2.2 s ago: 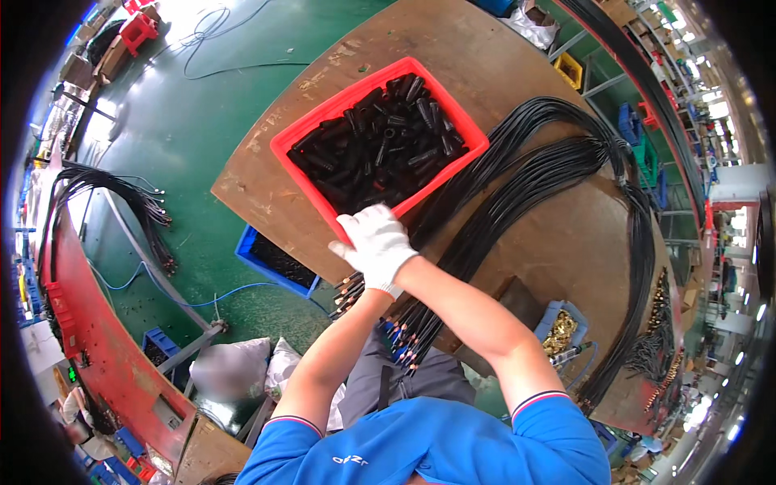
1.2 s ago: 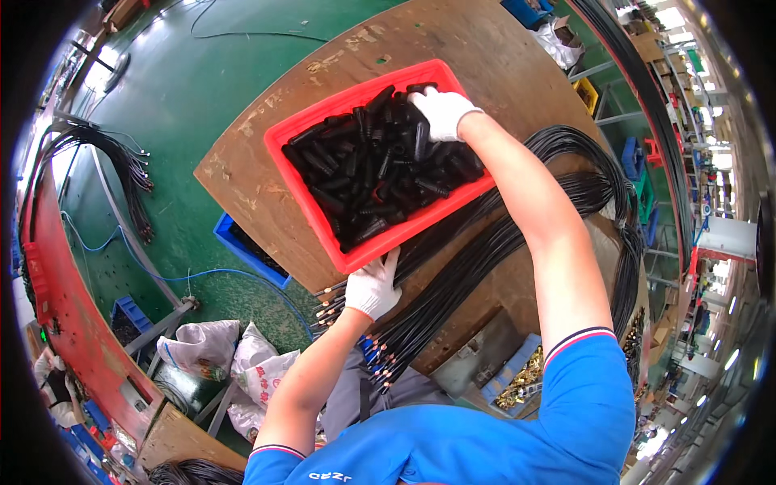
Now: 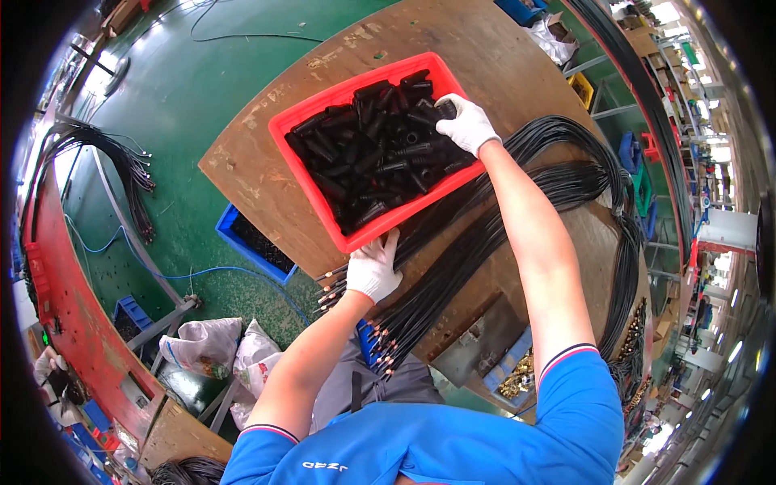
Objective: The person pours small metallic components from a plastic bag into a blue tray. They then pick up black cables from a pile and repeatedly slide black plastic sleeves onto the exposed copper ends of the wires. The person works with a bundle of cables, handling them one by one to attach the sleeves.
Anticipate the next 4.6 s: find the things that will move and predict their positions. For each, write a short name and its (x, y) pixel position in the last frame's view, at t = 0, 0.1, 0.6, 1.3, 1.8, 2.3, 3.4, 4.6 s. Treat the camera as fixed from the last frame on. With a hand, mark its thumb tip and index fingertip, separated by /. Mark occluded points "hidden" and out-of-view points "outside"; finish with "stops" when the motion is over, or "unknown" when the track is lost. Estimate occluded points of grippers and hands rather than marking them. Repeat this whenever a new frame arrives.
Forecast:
bundle of black cables with copper ends: (479, 245) (479, 245) (479, 245) (476, 254) (465, 256) (466, 257) (446, 295) (457, 286)
handful of black plastic sleeves: (444, 112) (445, 114) (454, 259) (474, 317) (462, 347) (464, 350) (413, 402) (453, 322)
left hand: (396, 273)/(392, 229) (396, 273)/(391, 230) (432, 283)/(439, 248) (422, 317)/(415, 292) (422, 315)/(420, 295) (430, 310)/(421, 297) (428, 322)/(427, 315) (425, 323)/(421, 320)
right hand: (440, 124)/(440, 106) (441, 128)/(440, 109) (460, 272)/(452, 253) (468, 313)/(474, 307) (454, 344)/(461, 338) (454, 346)/(463, 341) (405, 411)/(407, 397) (453, 312)/(451, 309)

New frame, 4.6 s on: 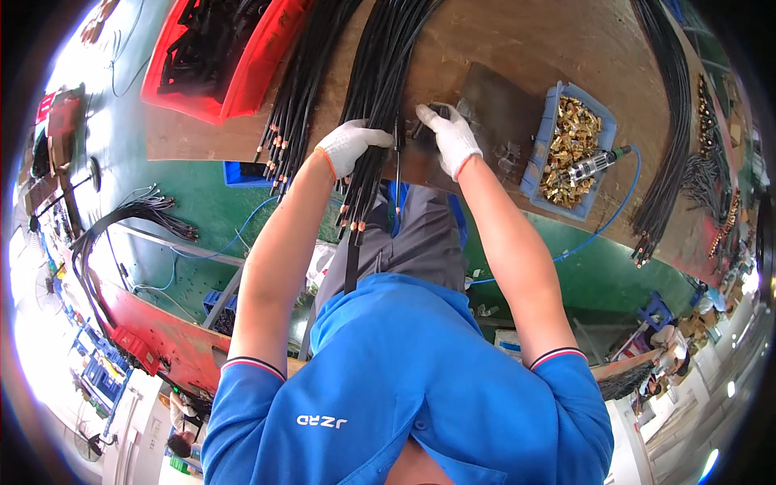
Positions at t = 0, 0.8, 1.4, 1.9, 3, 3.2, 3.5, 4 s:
bundle of black cables with copper ends: (378, 75) (382, 96) (382, 96) (383, 95) (378, 85) (378, 91) stops
handful of black plastic sleeves: (432, 124) (424, 251) (424, 253) (425, 234) (432, 178) (426, 208) (421, 241) (421, 239)
left hand: (388, 139)/(389, 139) (411, 139)/(405, 139) (410, 140)/(407, 136) (412, 140)/(407, 137) (393, 141)/(394, 139) (399, 143)/(398, 138) (406, 140)/(404, 138) (406, 142)/(402, 138)
right hand: (420, 110)/(423, 111) (411, 268)/(412, 240) (406, 267)/(411, 245) (407, 239)/(416, 233) (416, 182)/(421, 167) (412, 222)/(413, 199) (407, 257)/(407, 231) (406, 249)/(407, 234)

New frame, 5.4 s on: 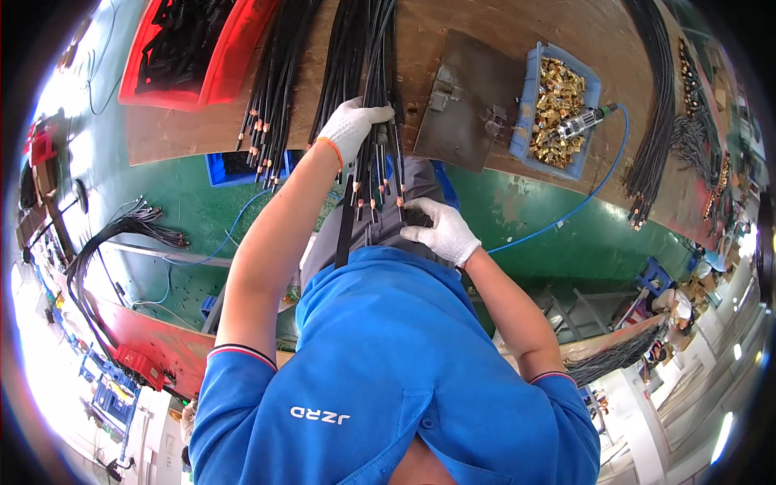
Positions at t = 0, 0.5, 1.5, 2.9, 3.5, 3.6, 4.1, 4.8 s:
bundle of black cables with copper ends: (360, 67) (364, 62) (363, 31) (375, 19) (372, 28) (367, 19) (367, 6) (364, 36)
handful of black plastic sleeves: hidden hidden hidden outside outside (409, 20) (415, 108) (438, 163)
left hand: (394, 109)/(390, 111) (396, 112)/(393, 112) (380, 113)/(368, 114) (387, 115)/(381, 114) (378, 112)/(373, 117) (376, 114)/(379, 118) (388, 114)/(385, 113) (385, 118)/(385, 117)
right hand: (405, 232)/(405, 209) (405, 224)/(405, 211) (335, 14)/outside outside outside (394, 34)/(399, 10) (409, 120)/(416, 101) (421, 179)/(430, 163)

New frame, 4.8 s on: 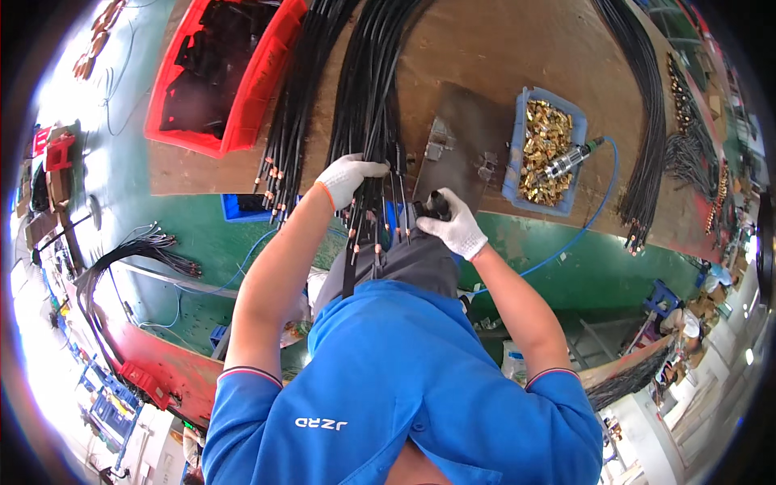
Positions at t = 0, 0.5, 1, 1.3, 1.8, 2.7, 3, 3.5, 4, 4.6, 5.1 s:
bundle of black cables with copper ends: (367, 91) (369, 109) (369, 110) (369, 112) (366, 103) stops
handful of black plastic sleeves: (434, 209) (444, 262) (432, 259) (438, 252) (417, 142) (433, 227) (430, 228) (426, 230) (410, 170) (398, 176) (411, 182)
left hand: (386, 168)/(387, 167) (402, 163)/(401, 164) (401, 166)/(396, 167) (409, 167)/(403, 168) (374, 158)/(375, 163) (401, 168)/(398, 167) (404, 168)/(400, 168) (400, 169)/(399, 169) (386, 164)/(385, 168) (390, 162)/(388, 169) (382, 165)/(383, 163)
right hand: (419, 223)/(428, 208) (432, 277)/(437, 259) (423, 274)/(430, 255) (422, 264)/(433, 249) (397, 156)/(406, 149) (412, 241)/(422, 225) (411, 245)/(419, 230) (408, 240)/(407, 224) (388, 181)/(396, 174) (387, 198)/(394, 175) (399, 186)/(403, 178)

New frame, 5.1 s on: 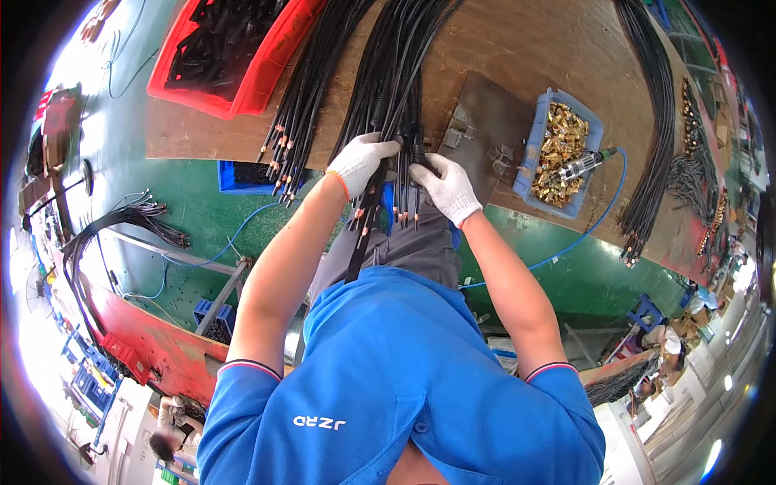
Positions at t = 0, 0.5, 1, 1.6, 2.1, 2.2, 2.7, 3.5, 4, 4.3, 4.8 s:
bundle of black cables with copper ends: (390, 82) (385, 97) (387, 95) (392, 88) (388, 84) (390, 84) (389, 90) (390, 84) (390, 72) (395, 72) (400, 86)
handful of black plastic sleeves: (424, 167) (427, 226) (438, 258) (427, 214) (438, 133) (435, 149) (445, 222) (431, 176) hidden hidden hidden
left hand: (398, 146)/(397, 145) (411, 149)/(405, 152) (418, 150)/(415, 151) (422, 152)/(416, 156) (389, 140)/(399, 146) (398, 146)/(405, 147) (424, 151)/(423, 151) (425, 151)/(422, 158) (399, 147)/(401, 154) (403, 149)/(405, 154) (406, 156)/(409, 162)
right hand: (413, 170)/(417, 163) (418, 239)/(416, 218) (429, 272)/(430, 247) (419, 222)/(409, 212) (435, 119)/(430, 106) (439, 146)/(433, 121) (435, 235)/(436, 214) (421, 185)/(424, 170) (390, 50)/(402, 37) (270, 27)/outside (270, 44)/(243, 37)

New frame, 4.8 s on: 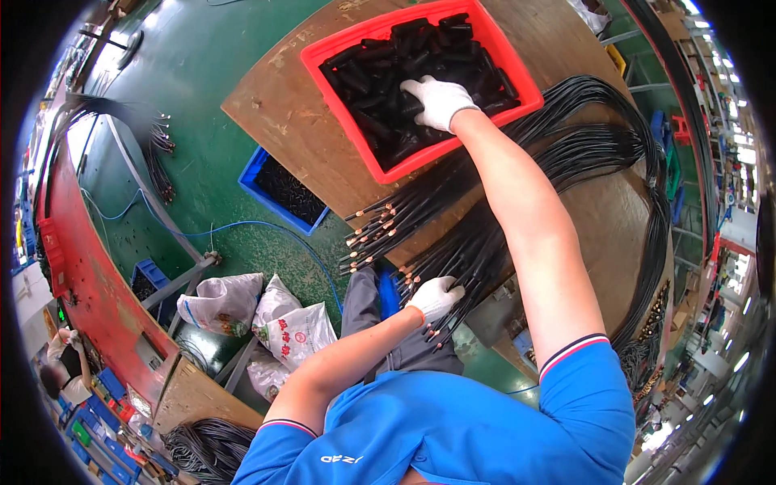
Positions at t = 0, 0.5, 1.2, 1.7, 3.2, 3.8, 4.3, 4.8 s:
bundle of black cables with copper ends: (487, 230) (495, 219) (519, 205) (505, 231) (501, 239) (500, 225) (506, 223) (495, 214)
handful of black plastic sleeves: hidden (436, 82) (535, 275) (478, 391) (458, 379) (468, 340) (486, 291) (486, 272)
left hand: (463, 289)/(456, 291) (464, 285)/(455, 280) (468, 304)/(479, 300) (501, 305)/(496, 311) (489, 323)/(479, 325) (485, 299)/(471, 306) (498, 276)/(478, 279) (468, 288)/(460, 268)
right hand: (425, 119)/(406, 87) (429, 99)/(427, 74) (519, 279)/(530, 263) (472, 396)/(474, 387) (452, 384)/(455, 372) (452, 347)/(454, 329) (473, 295)/(474, 284) (477, 272)/(479, 263)

